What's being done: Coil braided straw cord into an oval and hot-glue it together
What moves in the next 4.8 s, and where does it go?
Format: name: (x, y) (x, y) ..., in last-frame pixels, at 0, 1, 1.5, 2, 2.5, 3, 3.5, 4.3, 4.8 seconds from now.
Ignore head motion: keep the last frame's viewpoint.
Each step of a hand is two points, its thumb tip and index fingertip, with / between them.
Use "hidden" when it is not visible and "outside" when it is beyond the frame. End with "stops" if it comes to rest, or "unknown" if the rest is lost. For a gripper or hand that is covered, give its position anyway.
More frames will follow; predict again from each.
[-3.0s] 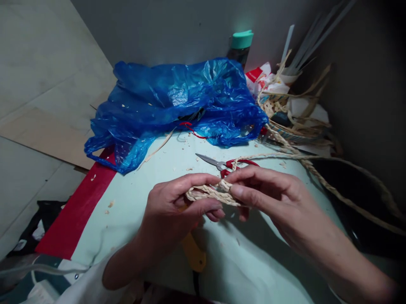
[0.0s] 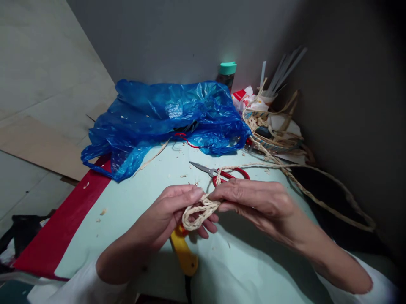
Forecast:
braided straw cord: (204, 209) (209, 210) (213, 203) (212, 202) (215, 203) (218, 209) (203, 201) (211, 191) (209, 195)
left hand: (205, 188)/(213, 207) (210, 195)/(213, 212) (211, 213)/(216, 209) (210, 206)/(208, 214) (210, 207)/(205, 214) (212, 210)/(209, 217) (207, 210)/(206, 199) (220, 195)/(211, 191) (210, 191)/(208, 194)
right hand: (222, 215)/(209, 203) (218, 216)/(215, 202) (217, 210)/(223, 196) (226, 200)/(225, 194) (226, 189)/(214, 178) (227, 203)/(225, 207) (218, 211)/(216, 198) (220, 207)/(225, 200) (214, 218)/(214, 196)

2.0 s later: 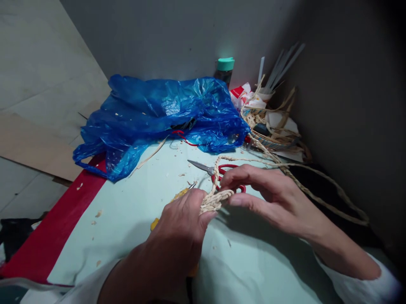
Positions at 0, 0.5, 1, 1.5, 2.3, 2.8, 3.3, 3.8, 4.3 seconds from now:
braided straw cord: (212, 201) (215, 202) (218, 208) (203, 201) (211, 190) (209, 194) (206, 197) (205, 192) (209, 197)
left hand: (210, 205)/(208, 213) (210, 206)/(205, 213) (212, 209)/(209, 216) (208, 210)/(206, 198) (221, 195)/(212, 190) (211, 190)/(208, 193) (207, 192)/(206, 196) (206, 190)/(210, 196) (212, 192)/(216, 190)
right hand: (226, 199)/(225, 193) (226, 187)/(214, 176) (228, 202)/(226, 206) (219, 211)/(217, 197) (221, 206)/(227, 199) (215, 217)/(215, 195) (230, 203)/(212, 194) (227, 208)/(208, 197) (228, 208)/(214, 200)

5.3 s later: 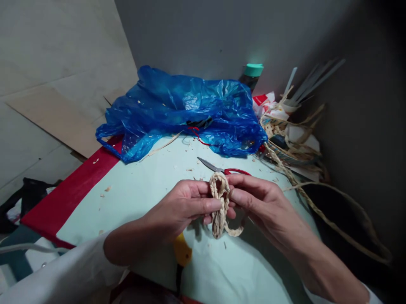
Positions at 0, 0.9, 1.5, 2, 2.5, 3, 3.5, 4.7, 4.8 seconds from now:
braided straw cord: (223, 203) (219, 200) (217, 193) (217, 193) (215, 196) (217, 196) (216, 193) (218, 199) (218, 200)
left hand: (233, 202)/(238, 204) (223, 207)/(228, 208) (218, 193)/(226, 180) (218, 198)/(221, 173) (227, 204)/(230, 175) (223, 213)/(223, 172) (222, 203)/(216, 168) (218, 191)/(234, 180) (218, 191)/(233, 180)
right hand: (227, 189)/(217, 180) (220, 193)/(218, 198) (223, 188)/(221, 186) (223, 189)/(223, 186) (223, 191)/(223, 183) (221, 195)/(222, 188) (217, 195)/(220, 189) (213, 205)/(218, 202) (213, 205)/(219, 203)

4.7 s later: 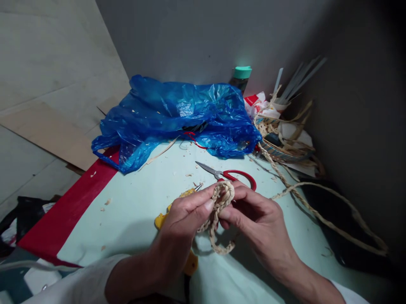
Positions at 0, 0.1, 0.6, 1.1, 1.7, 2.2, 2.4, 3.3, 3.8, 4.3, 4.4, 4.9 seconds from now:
braided straw cord: (219, 205) (219, 205) (220, 198) (223, 205) (232, 195) (239, 197) (238, 199) (227, 204) (228, 203) (228, 202) (226, 200) (221, 198)
left hand: (218, 197)/(233, 184) (218, 197)/(232, 184) (218, 210)/(221, 176) (218, 216)/(216, 167) (234, 207)/(228, 181) (230, 196)/(231, 207) (229, 194)/(228, 207) (226, 197)/(224, 205) (234, 208)/(229, 205) (225, 200)/(219, 210) (223, 199)/(216, 207) (221, 198)/(213, 208)
right hand: (214, 212)/(219, 208) (214, 212)/(220, 209) (215, 204)/(221, 195) (216, 215)/(214, 202) (233, 198)/(234, 191) (240, 202)/(242, 198) (236, 203)/(237, 198) (221, 211)/(218, 201) (224, 210)/(221, 201) (220, 211)/(217, 201) (218, 208)/(215, 196) (221, 210)/(221, 195)

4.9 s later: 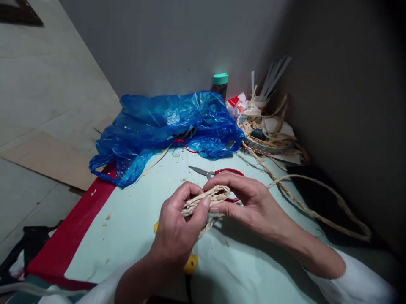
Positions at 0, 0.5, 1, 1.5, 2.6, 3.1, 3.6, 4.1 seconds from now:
braided straw cord: (207, 196) (208, 202) (205, 206) (210, 211) (206, 200) (196, 194) (195, 193) (191, 196)
left hand: (207, 197)/(202, 206) (209, 194)/(201, 210) (206, 189)/(198, 212) (209, 205)/(214, 218) (206, 199)/(203, 210) (200, 188)/(196, 199) (198, 187)/(192, 204) (198, 186)/(199, 200)
right hand: (207, 207)/(206, 193) (211, 209)/(207, 204) (214, 209)/(206, 208) (216, 210)/(215, 212) (213, 200)/(213, 197) (207, 212)/(202, 192) (215, 206)/(200, 191) (227, 185)/(216, 176)

